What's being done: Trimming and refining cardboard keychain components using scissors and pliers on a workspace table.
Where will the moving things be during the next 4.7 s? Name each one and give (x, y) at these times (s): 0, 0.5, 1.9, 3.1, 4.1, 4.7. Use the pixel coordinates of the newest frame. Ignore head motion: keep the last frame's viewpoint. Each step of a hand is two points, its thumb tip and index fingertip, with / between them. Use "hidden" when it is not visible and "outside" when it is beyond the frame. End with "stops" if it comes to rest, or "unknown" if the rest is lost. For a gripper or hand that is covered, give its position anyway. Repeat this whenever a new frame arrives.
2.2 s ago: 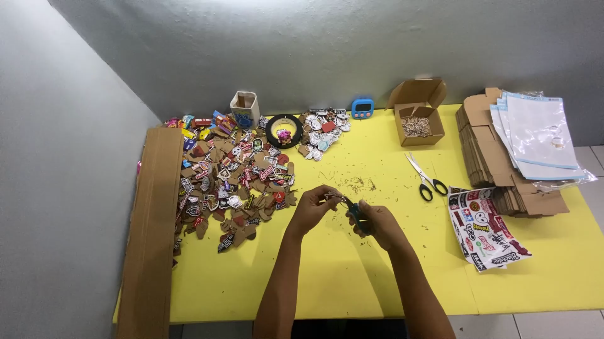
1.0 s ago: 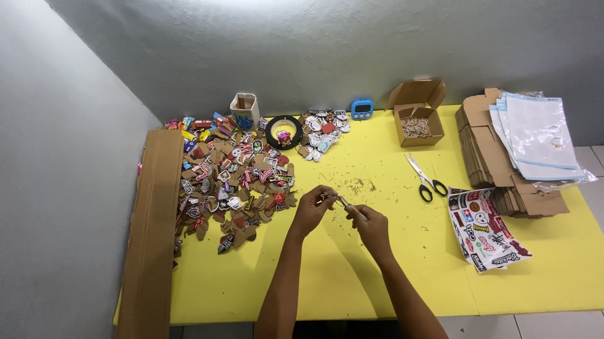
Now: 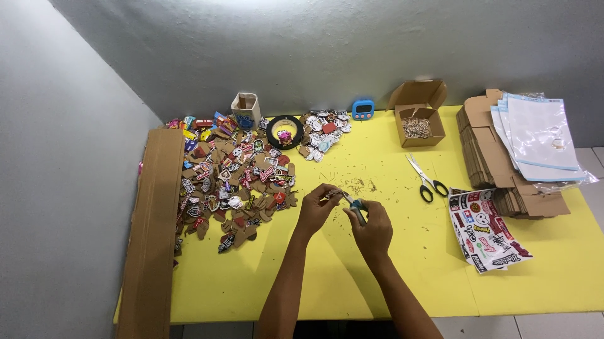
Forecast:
right hand: (343, 209)/(362, 205) (341, 211)/(361, 205) (347, 207)/(353, 209) (344, 203)/(351, 200) stops

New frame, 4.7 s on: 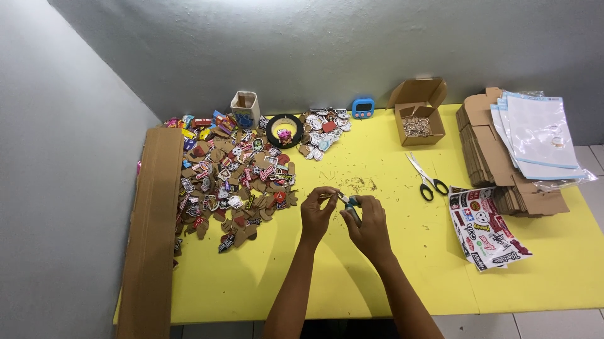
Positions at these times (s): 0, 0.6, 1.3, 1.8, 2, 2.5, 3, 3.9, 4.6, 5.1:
left hand: (338, 196)/(335, 195) (337, 197)/(334, 195) (336, 198)/(333, 195) (336, 200)/(333, 200) (337, 200)/(332, 200) (335, 200)/(331, 198) (335, 199)/(330, 199) (334, 200)/(329, 200) (337, 199)/(334, 198) (349, 202)/(348, 200)
right hand: (340, 212)/(353, 202) (335, 211)/(355, 201) (337, 210)/(353, 201) (337, 212)/(354, 204) (339, 212)/(354, 206) (339, 211)/(352, 204) (339, 212)/(353, 203) (337, 211)/(352, 204) (343, 205)/(355, 198) (349, 201)/(356, 200)

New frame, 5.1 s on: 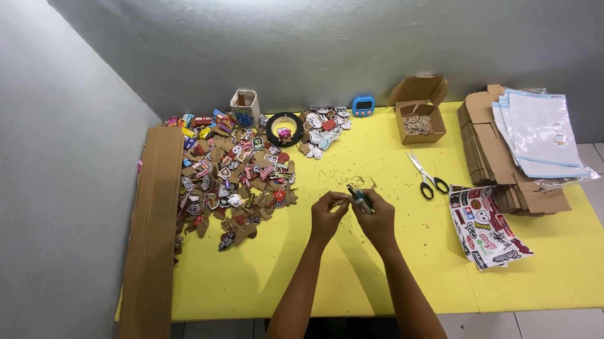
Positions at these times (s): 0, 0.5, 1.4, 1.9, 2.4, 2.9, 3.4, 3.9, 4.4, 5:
right hand: (349, 199)/(356, 198) (352, 200)/(357, 196) (346, 210)/(356, 198) (345, 216)/(355, 196) (346, 219)/(352, 196) (346, 211)/(352, 204) (352, 207)/(352, 202) (351, 206)/(352, 200) (345, 216)/(355, 201) (347, 216)/(356, 201)

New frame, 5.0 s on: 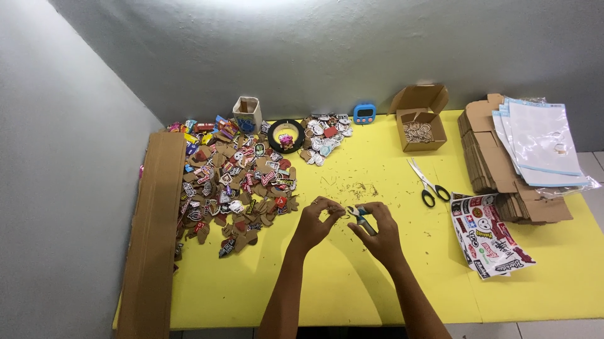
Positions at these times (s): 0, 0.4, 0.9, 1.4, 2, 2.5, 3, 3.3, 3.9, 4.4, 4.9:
right hand: (349, 224)/(357, 209) (352, 217)/(353, 212) (353, 213)/(353, 209) (346, 227)/(356, 208) (352, 230)/(358, 203) (353, 231)/(356, 203) (354, 231)/(355, 205) (354, 231)/(355, 207) (356, 234)/(354, 206) (355, 234)/(355, 211) (352, 221)/(361, 215)

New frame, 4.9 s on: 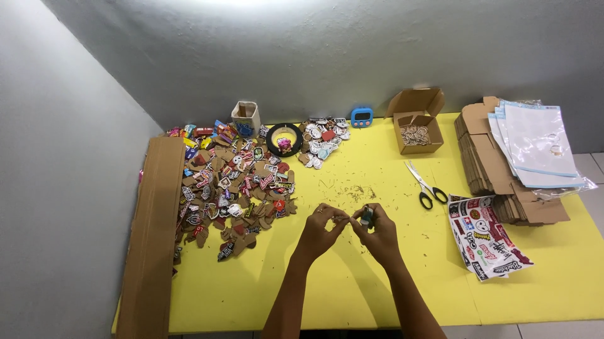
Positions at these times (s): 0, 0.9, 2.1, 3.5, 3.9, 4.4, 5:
small cardboard sticker cutout: (342, 218) (347, 216) (341, 215) (339, 215) (335, 217) (332, 218) (317, 165)
left hand: (348, 221)/(346, 218) (350, 218)/(349, 217) (343, 215)/(345, 215) (341, 213)/(342, 214) (346, 217)/(344, 215) (339, 224)/(337, 215) (327, 166)/(316, 159)
right hand: (350, 223)/(360, 217) (355, 217)/(359, 212) (345, 230)/(357, 208) (343, 230)/(351, 213) (354, 223)/(359, 220) (360, 218)/(372, 214) (367, 218)/(378, 213)

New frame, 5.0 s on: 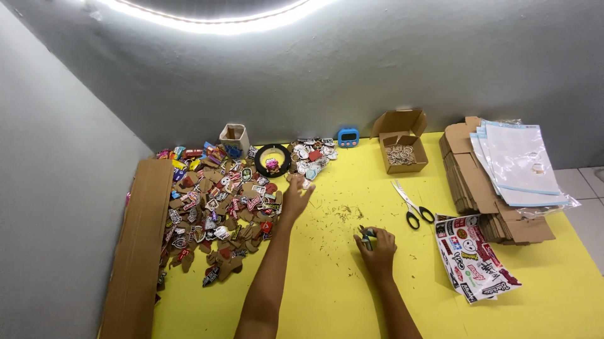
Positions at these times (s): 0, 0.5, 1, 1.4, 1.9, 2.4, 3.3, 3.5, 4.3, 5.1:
teal-handled cutting pliers: (366, 236) (377, 234) (393, 235) (385, 236) stops
black-handled scissors: (412, 206) (412, 206) (412, 206) (412, 206) (412, 206) (407, 212) (407, 217) (413, 212) (419, 227) (322, 255)
rounded gray-white cardboard cutout: hidden hidden hidden hidden hidden hidden hidden hidden (276, 223) (315, 230)
left hand: (314, 186)/(304, 179) (307, 221)/(305, 214) (300, 221)/(297, 214) (299, 221)/(296, 214) (300, 221)/(297, 214) (300, 221)/(298, 214) (220, 235)/(204, 231) (222, 238)/(214, 237) (277, 225)/(271, 221) (317, 229)/(311, 227)
right hand: (355, 238)/(366, 233) (366, 234)/(383, 224) (384, 232)/(407, 225) (376, 237)/(389, 229) (412, 230)/(417, 218) (401, 230)/(412, 222) (412, 228)/(415, 225) (418, 227)/(419, 225) (397, 232)/(412, 217) (326, 272)/(317, 244)

